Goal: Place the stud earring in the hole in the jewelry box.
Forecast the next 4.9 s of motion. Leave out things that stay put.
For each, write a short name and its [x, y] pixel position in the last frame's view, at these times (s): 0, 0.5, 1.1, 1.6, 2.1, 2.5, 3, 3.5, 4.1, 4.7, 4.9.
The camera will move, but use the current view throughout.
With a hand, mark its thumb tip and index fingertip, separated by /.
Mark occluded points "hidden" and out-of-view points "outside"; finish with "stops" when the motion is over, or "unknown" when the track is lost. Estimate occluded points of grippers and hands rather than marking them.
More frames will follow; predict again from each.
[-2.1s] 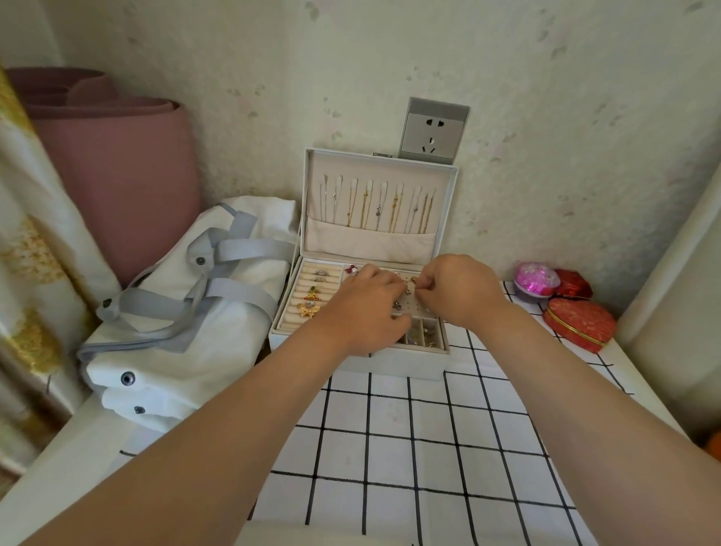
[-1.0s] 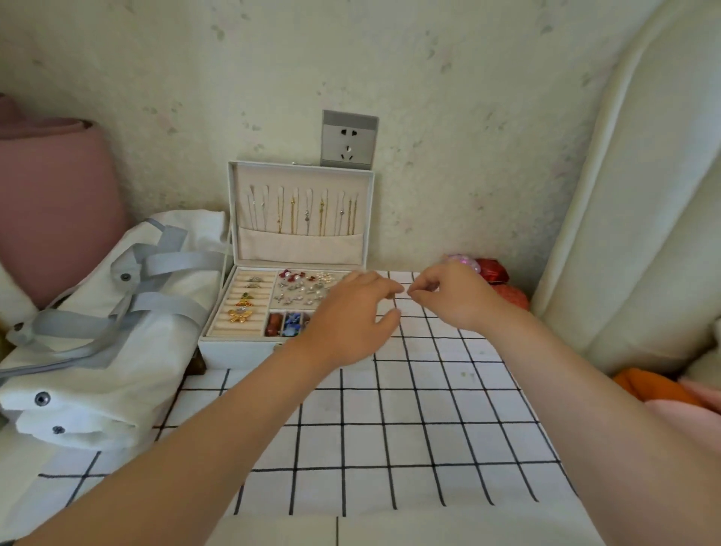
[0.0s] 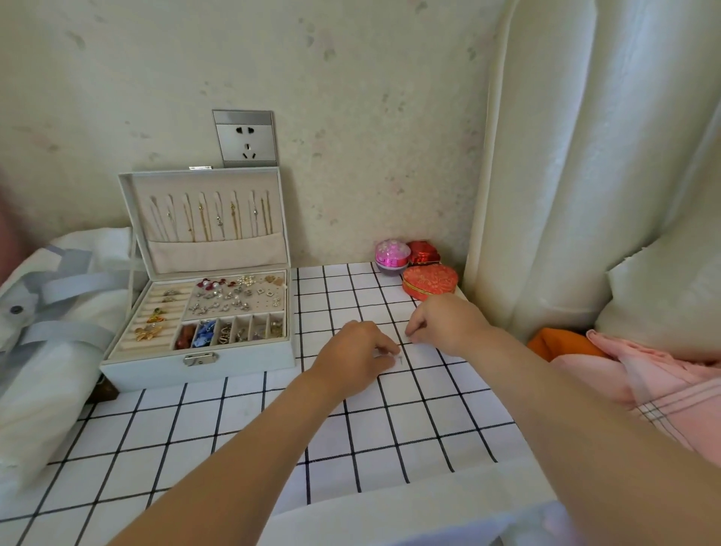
small stud earring: [410, 341] [412, 342] [410, 283] [367, 263] [277, 264] [248, 291] [242, 296] [207, 265] [213, 265] [248, 303] [248, 302]
left hand: [395, 354]/[403, 349] [386, 342]/[391, 345] [409, 284]/[417, 281] [365, 263]/[368, 269] [255, 264]/[254, 264] [211, 287]/[211, 287] [213, 284]/[216, 285] [206, 257]/[210, 262] [210, 261]/[222, 272] [240, 322]/[245, 299] [239, 321]/[247, 299]
right hand: [409, 335]/[403, 335] [413, 337]/[416, 339] [417, 284]/[415, 284] [371, 261]/[371, 259] [279, 256]/[277, 258] [257, 292]/[254, 298] [250, 297]/[256, 310] [221, 282]/[216, 263] [224, 268]/[219, 264] [259, 296]/[259, 306] [262, 296]/[262, 307]

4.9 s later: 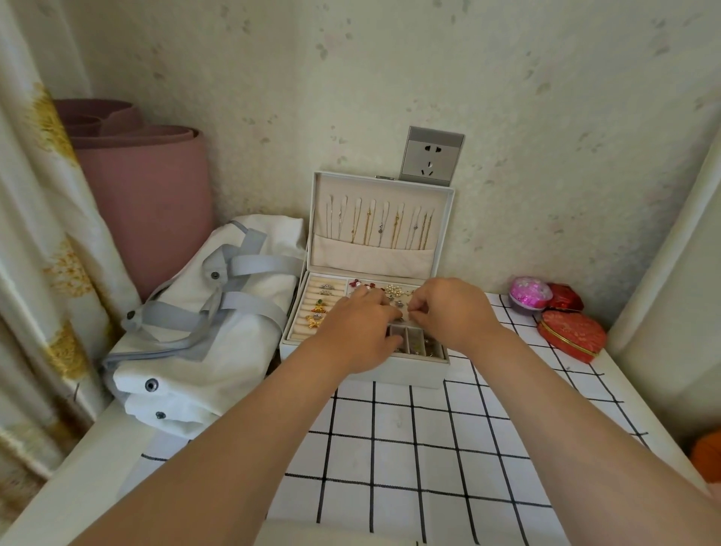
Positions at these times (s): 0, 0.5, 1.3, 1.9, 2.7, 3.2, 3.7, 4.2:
small stud earring: hidden hidden hidden [568, 418] [505, 323] [430, 292] [396, 277] [420, 305]
left hand: [402, 332]/[404, 311] [403, 333]/[403, 311] [535, 370]/[540, 361] [562, 407]/[559, 404] [494, 317]/[496, 306] [425, 297]/[431, 296] [394, 282]/[395, 283] [384, 292]/[396, 292]
right hand: [420, 311]/[417, 322] [419, 311]/[416, 324] [564, 361]/[552, 353] [571, 368]/[567, 361] [507, 325]/[503, 329] [427, 295]/[425, 296] [401, 278]/[401, 275] [427, 304]/[419, 308]

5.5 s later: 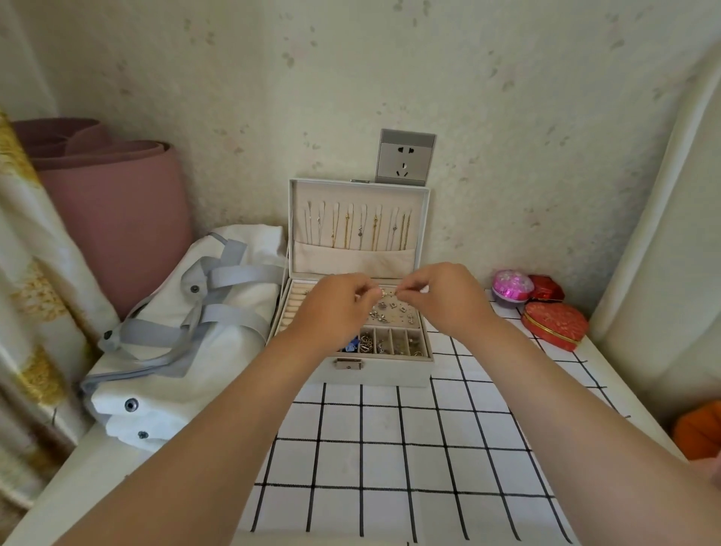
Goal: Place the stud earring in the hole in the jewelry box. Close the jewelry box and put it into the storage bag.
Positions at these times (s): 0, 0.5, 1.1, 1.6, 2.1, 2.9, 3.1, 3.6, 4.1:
white jewelry box: [354, 286] [354, 286] [354, 286] [356, 289] [354, 289] [357, 290] [356, 290] [354, 324] [356, 324]
small stud earring: [394, 293] [399, 317] [397, 320] hidden hidden hidden hidden hidden hidden
left hand: [380, 287]/[383, 295] [385, 326]/[381, 306] [382, 323]/[379, 299] [305, 323]/[294, 314] [302, 319]/[286, 298] [293, 224]/[298, 203] [294, 205]/[299, 191] [278, 330]/[287, 288] [347, 365]/[351, 310]
right hand: [398, 292]/[395, 290] [408, 311]/[405, 321] [402, 312]/[407, 328] [392, 375]/[414, 310] [403, 376]/[414, 306] [406, 255]/[417, 210] [418, 230]/[418, 207] [435, 333]/[421, 288] [376, 362]/[377, 298]

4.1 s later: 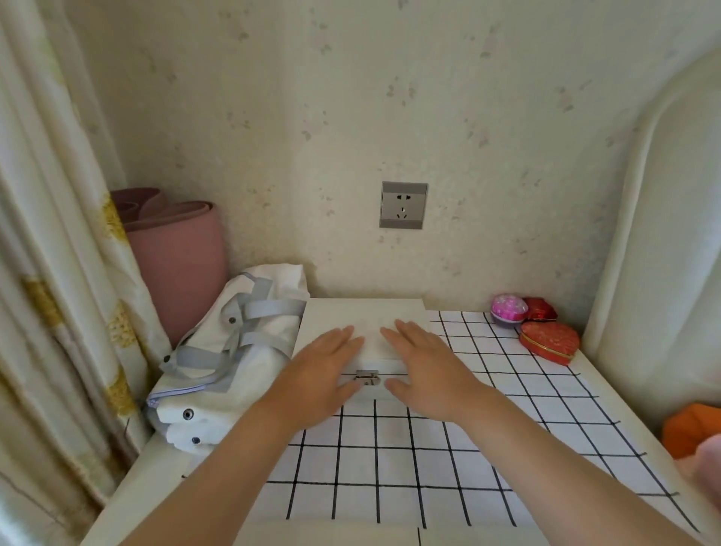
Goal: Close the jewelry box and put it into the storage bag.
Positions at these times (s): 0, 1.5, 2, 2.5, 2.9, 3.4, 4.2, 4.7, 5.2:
white jewelry box: [367, 343] [386, 331] [478, 363] [485, 368] [481, 369] [447, 380] [456, 379] [456, 371] [491, 379]
left hand: [360, 378]/[363, 332] [351, 326]/[336, 307] [451, 355]/[408, 326] [450, 347]/[427, 321] [449, 319]/[435, 303] [399, 344]/[389, 327] [413, 354]/[419, 362] [424, 360]/[412, 333] [480, 386]/[469, 352]
right hand: [386, 375]/[384, 321] [422, 333]/[446, 303] [524, 363]/[544, 332] [520, 387]/[537, 340] [516, 417]/[541, 343] [512, 420]/[502, 340] [478, 373]/[530, 349] [488, 365]/[500, 334] [530, 379]/[533, 335]

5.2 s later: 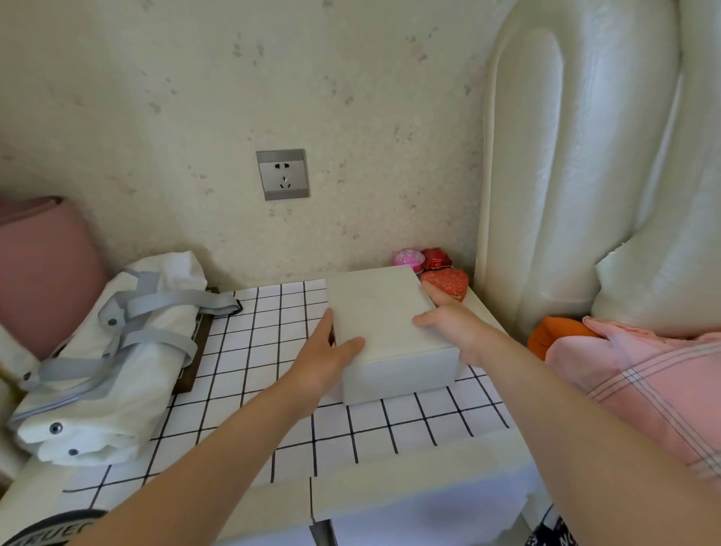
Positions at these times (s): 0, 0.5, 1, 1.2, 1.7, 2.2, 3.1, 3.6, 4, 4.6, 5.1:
white jewelry box: [389, 330] [405, 330] [424, 321] stops
white bag with gray straps: [115, 355] [115, 355] [115, 355] [119, 358] [107, 366] [111, 363] [155, 359] [163, 360] [168, 356] stops
left hand: [361, 339]/[353, 310] [359, 326]/[336, 296] [143, 350]/[139, 331] [93, 373]/[82, 361] [41, 336]/[60, 339] [64, 375]/[45, 389] [185, 376]/[189, 370] [212, 365]/[229, 348] [240, 373]/[244, 334] [245, 378]/[239, 330] [244, 375]/[243, 342]
right hand: [410, 324]/[416, 284] [400, 305]/[413, 269] [201, 341]/[199, 316] [131, 362]/[127, 333] [102, 326]/[97, 329] [181, 339]/[145, 318] [293, 337]/[253, 337] [217, 372]/[226, 327] [272, 342]/[238, 329] [239, 336]/[259, 326] [275, 304]/[269, 312]

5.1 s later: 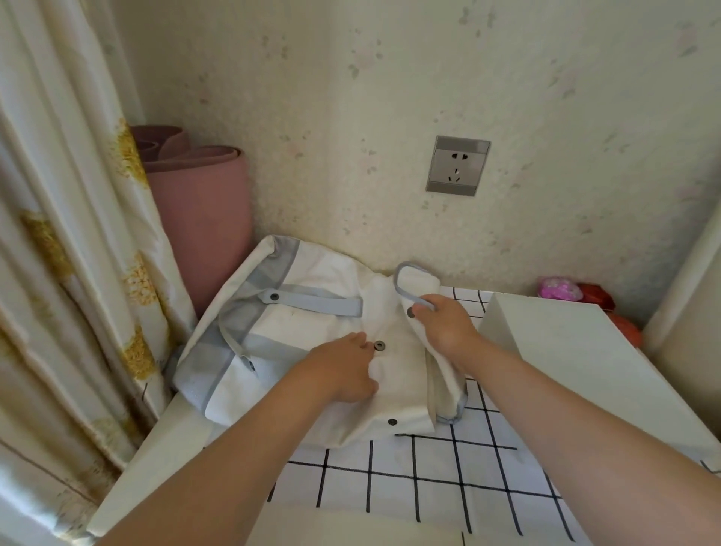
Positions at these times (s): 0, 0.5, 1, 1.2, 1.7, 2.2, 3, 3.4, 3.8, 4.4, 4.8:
white jewelry box: [575, 369] [575, 369] [575, 369] [575, 369] [546, 367] [553, 370] [585, 342] [560, 311] [526, 282] [479, 341] [479, 342]
white bag with gray straps: [315, 341] [330, 339] [338, 341] [327, 345] stops
left hand: [378, 377]/[374, 338] [435, 367]/[437, 335] [403, 384]/[394, 383] [456, 358]/[448, 337] [569, 377]/[555, 357] [598, 416]/[549, 378] [645, 375]/[607, 323] [612, 342]/[575, 293] [567, 306]/[530, 258] [498, 372]/[478, 326] [426, 362]/[425, 327]
right hand: [418, 307]/[409, 313] [485, 330]/[483, 326] [460, 369]/[461, 364] [488, 335]/[476, 319] [603, 374]/[607, 341] [616, 392]/[629, 353] [688, 379]/[693, 344] [652, 339]/[661, 302] [610, 300]/[620, 266] [532, 368]/[545, 336] [483, 364]/[487, 318]

